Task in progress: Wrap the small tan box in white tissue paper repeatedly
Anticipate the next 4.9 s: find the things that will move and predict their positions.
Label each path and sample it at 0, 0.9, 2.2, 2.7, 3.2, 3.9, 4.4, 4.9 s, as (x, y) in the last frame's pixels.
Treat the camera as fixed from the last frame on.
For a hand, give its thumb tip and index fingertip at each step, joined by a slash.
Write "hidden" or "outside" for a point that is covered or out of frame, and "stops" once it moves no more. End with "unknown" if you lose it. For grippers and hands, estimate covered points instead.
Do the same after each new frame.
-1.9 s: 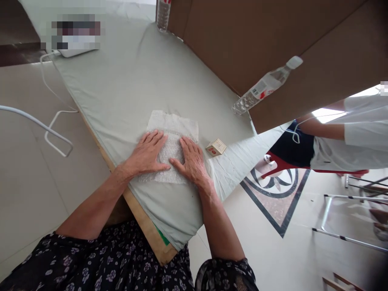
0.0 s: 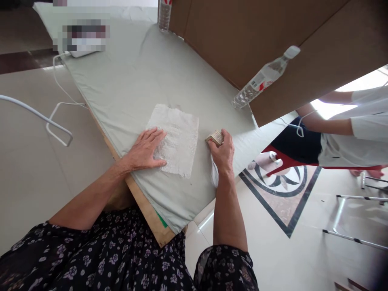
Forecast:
small tan box: (215, 139) (173, 141) (172, 141) (174, 140) (174, 142) (170, 143) hidden hidden
white tissue paper: (173, 141) (173, 141) (174, 135) (174, 128) (176, 130) (177, 131) (174, 130) (174, 130)
left hand: (165, 161)/(166, 134) (164, 162)/(167, 133) (167, 156)/(166, 140) (173, 136)/(166, 138) (173, 136)/(166, 137) (166, 137)/(165, 131) (156, 135)/(152, 127) (156, 136)/(152, 136)
right hand: (210, 141)/(218, 130) (172, 148)/(172, 132) (178, 148)/(176, 151) (176, 134)/(176, 139) (176, 134)/(175, 139) (170, 147)/(169, 141) stops

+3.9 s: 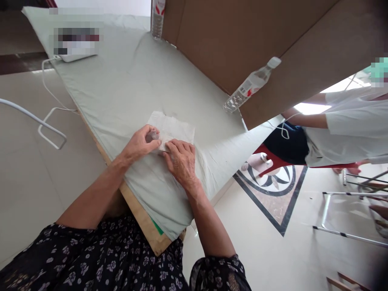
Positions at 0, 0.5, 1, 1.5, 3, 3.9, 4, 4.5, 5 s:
white tissue paper: (170, 134) (168, 133) (167, 133) (177, 135) (173, 135) (171, 135) (171, 135) (170, 134) (170, 148)
left hand: (160, 141)/(159, 135) (150, 138)/(145, 131) (150, 140)/(146, 139) (163, 143)/(164, 144) (167, 148)/(170, 146) (166, 148)/(166, 144) (166, 148)/(167, 143) (167, 148)/(171, 141) (170, 149)/(168, 137)
right hand: (164, 150)/(163, 144) (164, 149)/(160, 146) (164, 149)/(161, 145) (165, 152)/(165, 148) (173, 143)/(180, 129) (182, 138)/(182, 131) (177, 135)/(181, 131) (172, 132)/(173, 133) (171, 146)/(170, 146)

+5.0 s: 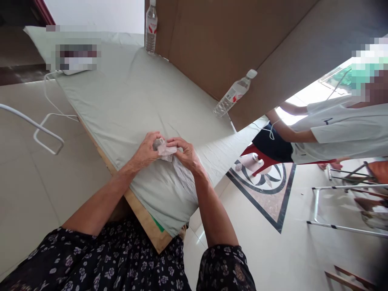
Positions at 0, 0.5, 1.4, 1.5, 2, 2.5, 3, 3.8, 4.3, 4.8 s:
left hand: (167, 151)/(164, 140) (164, 144)/(162, 143) (168, 153)/(165, 145) (167, 155)/(166, 146) (167, 158)/(165, 148) (167, 159)/(168, 143) (167, 159)/(167, 148) (167, 154)/(162, 132) (165, 153)/(162, 132) (163, 153)/(160, 131)
right hand: (168, 148)/(167, 148) (166, 146)/(165, 149) (170, 147)/(173, 142) (170, 147)/(168, 146) (173, 146)/(172, 149) (168, 146)/(166, 152) (170, 140)/(175, 133) (162, 157)/(165, 143) (165, 148)/(166, 146) (170, 144)/(169, 141)

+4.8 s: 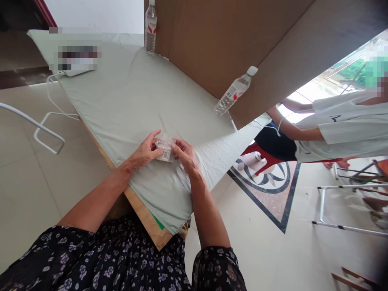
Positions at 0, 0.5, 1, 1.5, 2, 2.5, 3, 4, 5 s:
left hand: (163, 151)/(161, 130) (163, 152)/(161, 129) (164, 151)/(161, 129) (163, 146)/(161, 130) (159, 140)/(160, 131) (155, 139)/(157, 130) (154, 141)/(154, 130) (156, 144)/(156, 131) (166, 148)/(167, 138)
right hand: (170, 143)/(169, 140) (167, 132)/(167, 141) (165, 133)/(168, 135) (163, 138)/(164, 141) (161, 155)/(159, 146) (159, 157)/(162, 141) (164, 154)/(170, 137) (164, 143)/(162, 147) (187, 114)/(188, 114)

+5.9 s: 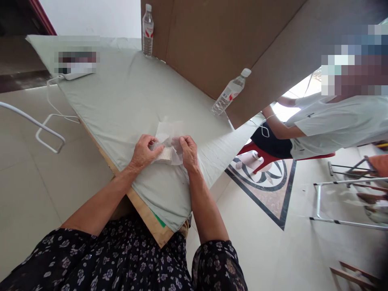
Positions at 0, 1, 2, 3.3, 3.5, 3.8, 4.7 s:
small tan box: (165, 154) (165, 147) (205, 147) (206, 147) (206, 147) (205, 148) (165, 145)
left hand: (161, 146)/(157, 144) (157, 136)/(158, 128) (163, 161)/(162, 139) (160, 142)/(159, 129) (160, 157)/(161, 141) (160, 160)/(160, 139) (159, 160)/(159, 138)
right hand: (181, 136)/(178, 141) (183, 137)/(181, 134) (201, 147)/(207, 140) (170, 155)/(176, 143) (171, 154)/(176, 143) (197, 149)/(204, 140) (167, 150)/(162, 141)

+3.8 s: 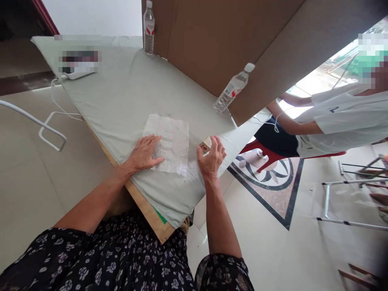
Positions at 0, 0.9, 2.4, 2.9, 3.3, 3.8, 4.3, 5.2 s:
small tan box: (206, 145) (165, 143) (168, 140) (168, 146) (169, 148) (164, 147) hidden hidden
white tissue paper: (167, 144) (167, 144) (166, 132) (169, 136) (170, 137) (170, 138) (166, 137) (176, 137)
left hand: (160, 158)/(161, 137) (160, 158)/(159, 136) (164, 142)/(161, 142) (165, 142)/(163, 142) (166, 143)/(163, 144) (160, 143)/(160, 135) (147, 142)/(143, 135) (164, 145)/(163, 146)
right hand: (198, 147)/(205, 137) (167, 148)/(163, 139) (172, 143)/(174, 144) (172, 144)/(174, 146) (174, 145)/(174, 146) (167, 151)/(163, 148) (163, 150)/(162, 150) (164, 150)/(163, 147)

